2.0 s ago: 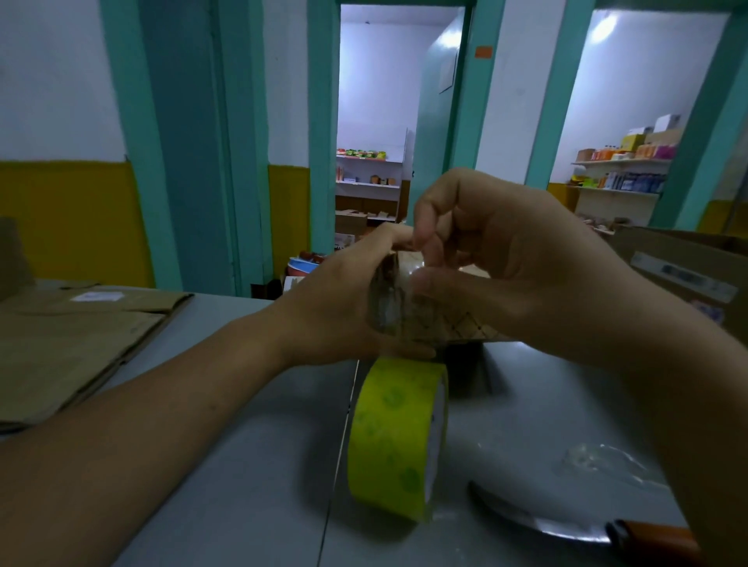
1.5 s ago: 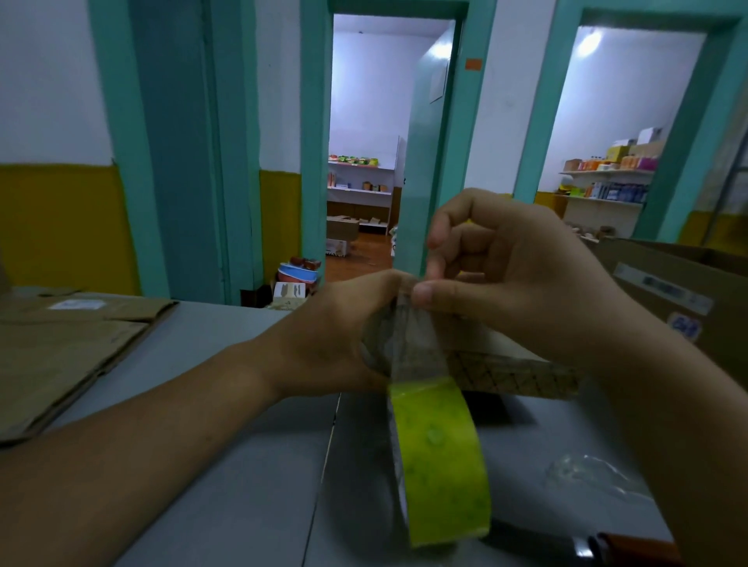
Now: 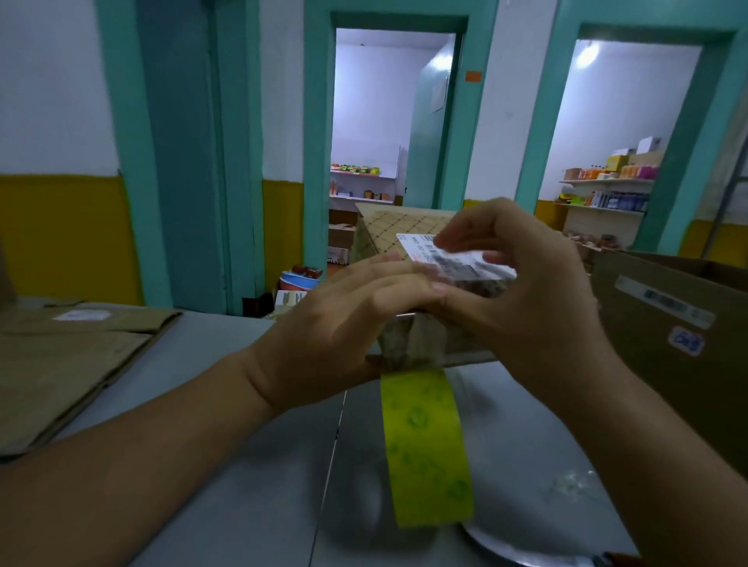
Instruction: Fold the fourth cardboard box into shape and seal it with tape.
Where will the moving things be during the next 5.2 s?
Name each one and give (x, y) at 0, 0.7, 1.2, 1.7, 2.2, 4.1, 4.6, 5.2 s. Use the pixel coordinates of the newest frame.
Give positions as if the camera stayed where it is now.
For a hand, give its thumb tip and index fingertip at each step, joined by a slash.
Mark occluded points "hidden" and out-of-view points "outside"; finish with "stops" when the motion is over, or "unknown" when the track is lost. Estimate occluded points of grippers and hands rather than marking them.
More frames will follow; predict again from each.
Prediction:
small lattice-patterned cardboard box: (435, 286) (423, 272) (401, 260) (413, 259) (431, 291) (406, 297) hidden hidden
yellow-green roll of clear tape: (425, 447) (426, 402) (389, 361) (385, 391) (385, 405) (350, 361) hidden hidden
curved knife with wooden handle: (590, 561) (590, 561) (590, 561) (590, 561) (590, 561) (590, 561) (590, 561) (468, 367)
left hand: (436, 346)/(432, 274) (411, 317)/(400, 248) (373, 289)/(345, 222) (386, 303)/(352, 224) (393, 330)/(377, 236) (364, 329)/(365, 225) unknown
right hand: (413, 285)/(442, 235) (490, 225)/(475, 266) (372, 345)/(368, 382) (342, 340)/(351, 398) (342, 346)/(346, 397) (341, 335)/(316, 360) unknown

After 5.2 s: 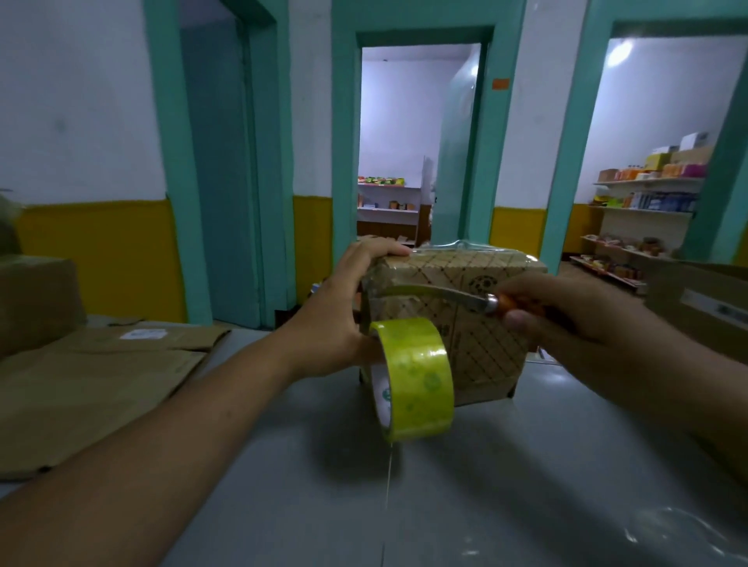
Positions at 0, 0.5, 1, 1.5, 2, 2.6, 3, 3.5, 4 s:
small lattice-patterned cardboard box: hidden (472, 332) (486, 337) (483, 338) (484, 337) (487, 334) (489, 332) (492, 329) (474, 336)
yellow-green roll of clear tape: hidden (422, 380) (442, 387) (438, 387) (430, 398) (427, 404) (424, 409) (421, 415) (417, 423)
curved knife with wooden handle: (494, 378) (474, 309) (476, 316) (475, 319) (491, 318) (511, 421) (526, 500) stops

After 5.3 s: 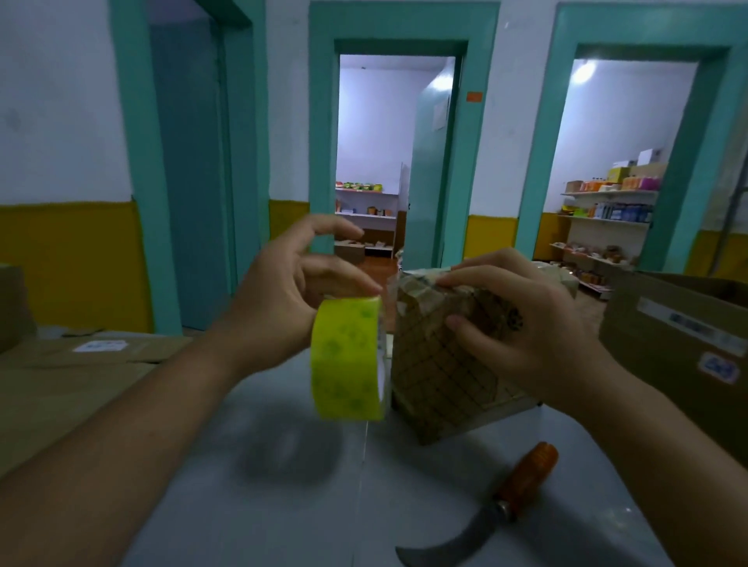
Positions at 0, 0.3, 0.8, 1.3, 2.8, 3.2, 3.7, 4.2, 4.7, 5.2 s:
small lattice-patterned cardboard box: (467, 354) (471, 352) (425, 343) (415, 347) (411, 357) (413, 359) (412, 360) (411, 357) (445, 357) (417, 367)
yellow-green roll of clear tape: (348, 358) (263, 400) (276, 418) stops
left hand: (376, 323)/(359, 236) (271, 351)/(332, 333) (358, 289)/(397, 269) (414, 307)/(419, 273) (356, 298)/(372, 296) (368, 310)/(395, 280) (389, 311)/(395, 283) (383, 294)/(401, 268) (390, 322)/(388, 251) (359, 304)/(382, 247)
right hand: (456, 319)/(441, 281) (455, 319)/(442, 282) (494, 294)/(462, 301) (437, 310)/(429, 288) (479, 304)/(463, 306) (463, 325)/(442, 275) (447, 330)/(443, 284) (434, 324)/(432, 272) (528, 253)/(550, 228) (461, 371)/(456, 262)

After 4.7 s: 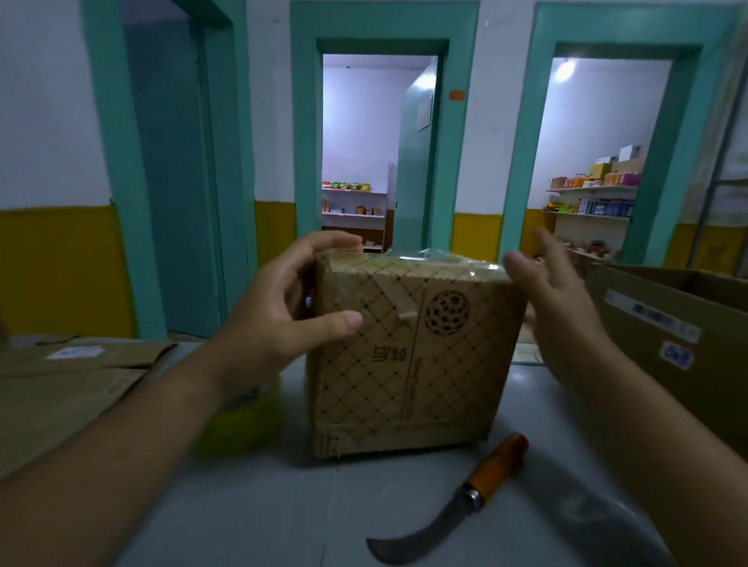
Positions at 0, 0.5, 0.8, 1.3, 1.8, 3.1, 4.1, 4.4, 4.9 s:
small lattice-patterned cardboard box: (415, 353) (388, 363) (382, 376) (378, 378) (376, 377) (369, 376) stops
yellow-green roll of clear tape: (237, 417) (237, 417) (237, 417) (237, 417) (237, 417) (340, 226) (279, 180) (252, 155) (242, 125)
left hand: (358, 320)/(357, 250) (333, 304)/(353, 246) (363, 329)/(384, 256) (346, 314)/(394, 279) (317, 335)/(309, 290) (330, 280)/(335, 145) (293, 265)/(238, 89) (283, 230)/(225, 83) (278, 194)/(217, 207)
right hand: (493, 250)/(519, 224) (425, 366)/(424, 259) (408, 360)/(408, 259) (401, 358)/(403, 271) (394, 349)/(409, 280) (407, 281)/(420, 231) (359, 298)/(348, 305) (351, 310)/(340, 324) (438, 227)/(424, 223)

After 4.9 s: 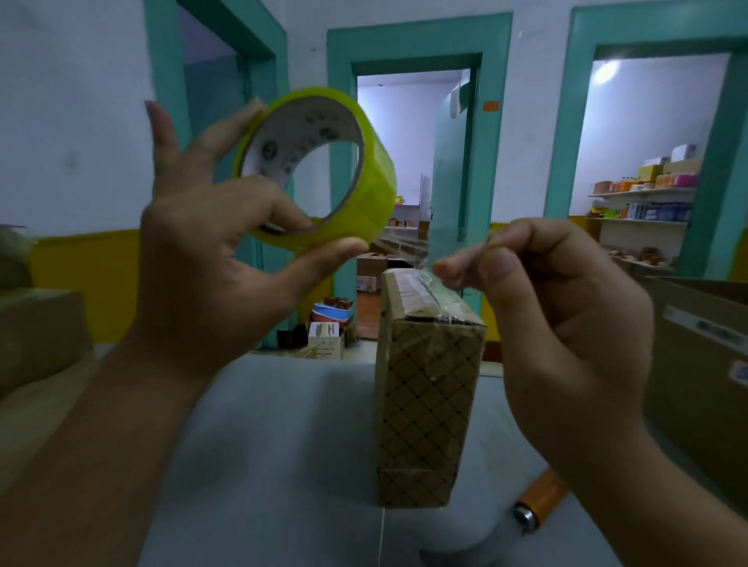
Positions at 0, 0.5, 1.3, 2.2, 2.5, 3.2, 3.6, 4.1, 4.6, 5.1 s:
small lattice-patterned cardboard box: (425, 388) (425, 388) (425, 388) (425, 388) (430, 390) (436, 389) (439, 385) (433, 388) (433, 382) (430, 371)
yellow-green roll of clear tape: (316, 170) (283, 329) (319, 341) (329, 374) (332, 375) (340, 385) (352, 388) (344, 399) (346, 396) (365, 408)
left hand: (341, 225)/(286, 237) (369, 258)/(300, 304) (366, 276)/(365, 295) (402, 318)/(381, 330) (405, 315)/(390, 325) (385, 301)/(379, 335) (364, 339)/(379, 328) (381, 328)/(395, 342) (393, 315)/(397, 335) (379, 324)/(419, 293)
right hand: (490, 252)/(477, 249) (486, 259)/(468, 261) (505, 301)/(501, 268) (479, 333)/(456, 334) (471, 336)/(471, 387) (490, 319)/(472, 331) (442, 374)/(462, 288) (454, 357)/(445, 297) (461, 352)/(452, 295) (533, 484)/(495, 435)

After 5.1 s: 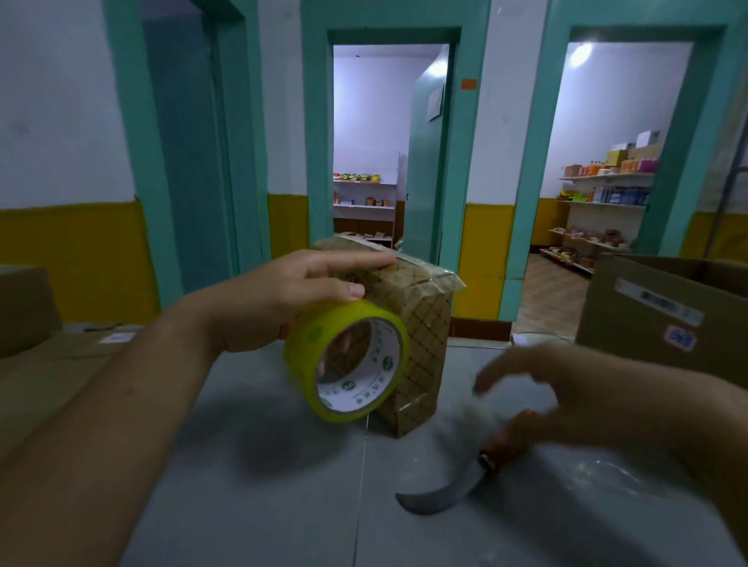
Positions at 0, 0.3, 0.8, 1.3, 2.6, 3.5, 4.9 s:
yellow-green roll of clear tape: (347, 360) (356, 356) (357, 355) (355, 355) (346, 357) (341, 357) (334, 371)
curved knife with wooden handle: (483, 464) (495, 464) (489, 312) (439, 310) (420, 317) (419, 331) (453, 371)
left hand: (358, 295)/(396, 265) (375, 290)/(407, 259) (380, 288)/(410, 262) (373, 285)/(408, 259) (360, 288)/(411, 262) (359, 290)/(410, 261) (361, 319)/(411, 264)
right hand: (495, 432)/(464, 393) (501, 469)/(479, 458) (529, 322)/(476, 321) (443, 297)/(448, 334) (430, 305)/(436, 347) (430, 331)/(425, 368) (481, 416)/(435, 398)

